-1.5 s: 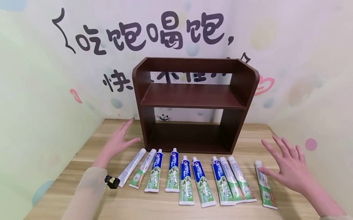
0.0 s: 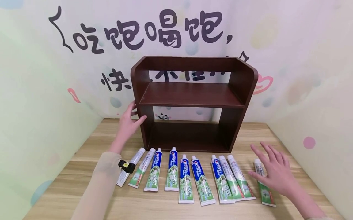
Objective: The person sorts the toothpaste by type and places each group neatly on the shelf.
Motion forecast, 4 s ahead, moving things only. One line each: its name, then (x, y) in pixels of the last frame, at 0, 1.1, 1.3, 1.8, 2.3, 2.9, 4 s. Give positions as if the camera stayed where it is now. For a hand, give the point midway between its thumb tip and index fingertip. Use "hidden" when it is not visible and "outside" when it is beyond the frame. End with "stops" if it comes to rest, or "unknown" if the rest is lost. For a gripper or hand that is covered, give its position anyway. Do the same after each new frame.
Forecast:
white and green toothpaste tube: (263, 183) (263, 183) (263, 183) (263, 183) (263, 184) (261, 182) (253, 178)
left hand: (142, 107) (140, 95) stops
right hand: (249, 159) (255, 163) (257, 164) (260, 168) (260, 174) (255, 173) (248, 169)

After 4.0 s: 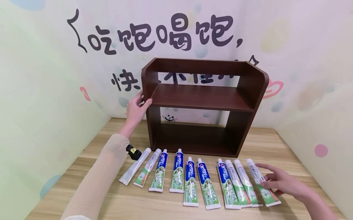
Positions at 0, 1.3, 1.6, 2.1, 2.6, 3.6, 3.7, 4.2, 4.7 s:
white and green toothpaste tube: (262, 182) (224, 153) (217, 137) (206, 112) (195, 92) (173, 73) (171, 73) (167, 80) (164, 85)
right hand: (256, 173) (223, 146) (215, 129) (205, 105) (194, 86) (172, 69) (171, 69) (167, 78) (163, 83)

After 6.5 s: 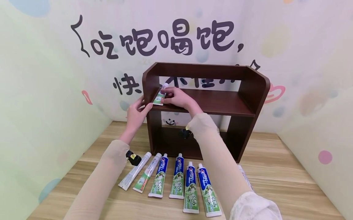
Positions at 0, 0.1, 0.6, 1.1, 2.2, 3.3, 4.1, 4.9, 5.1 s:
right hand: (160, 95) (160, 95) (160, 95) (160, 95) (176, 93) (221, 128) (238, 144) (245, 159) (246, 162)

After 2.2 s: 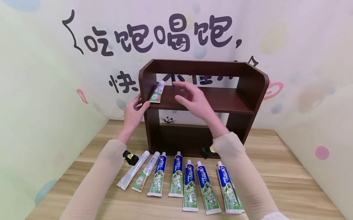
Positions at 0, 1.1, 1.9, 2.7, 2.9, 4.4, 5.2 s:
white and green toothpaste tube: (247, 179) (247, 179) (247, 179) (247, 179) (247, 179) (247, 179) (245, 189)
right hand: (174, 90) (220, 126) (237, 142) (244, 157) (244, 159) (241, 176) (238, 179)

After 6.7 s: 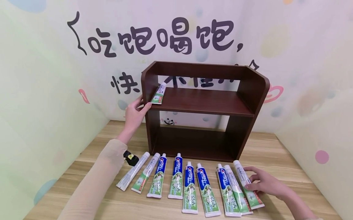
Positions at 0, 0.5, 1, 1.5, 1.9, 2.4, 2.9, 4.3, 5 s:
white and green toothpaste tube: (247, 185) (245, 180) (238, 173) (231, 167) (225, 160) (217, 146) (210, 131) (190, 92) (183, 87)
right hand: (243, 177) (240, 172) (234, 165) (227, 159) (222, 152) (215, 139) (208, 125) (189, 87) (184, 81)

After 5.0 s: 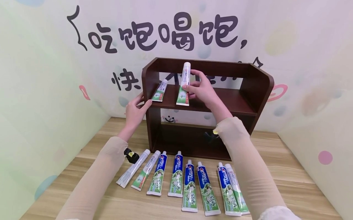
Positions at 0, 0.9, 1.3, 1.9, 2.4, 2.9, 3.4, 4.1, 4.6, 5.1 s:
white and green toothpaste tube: (185, 85) (184, 83) (183, 84) (179, 90) (179, 91) (178, 93) (177, 93) stops
right hand: (186, 78) (182, 83) (181, 87) (177, 93) stops

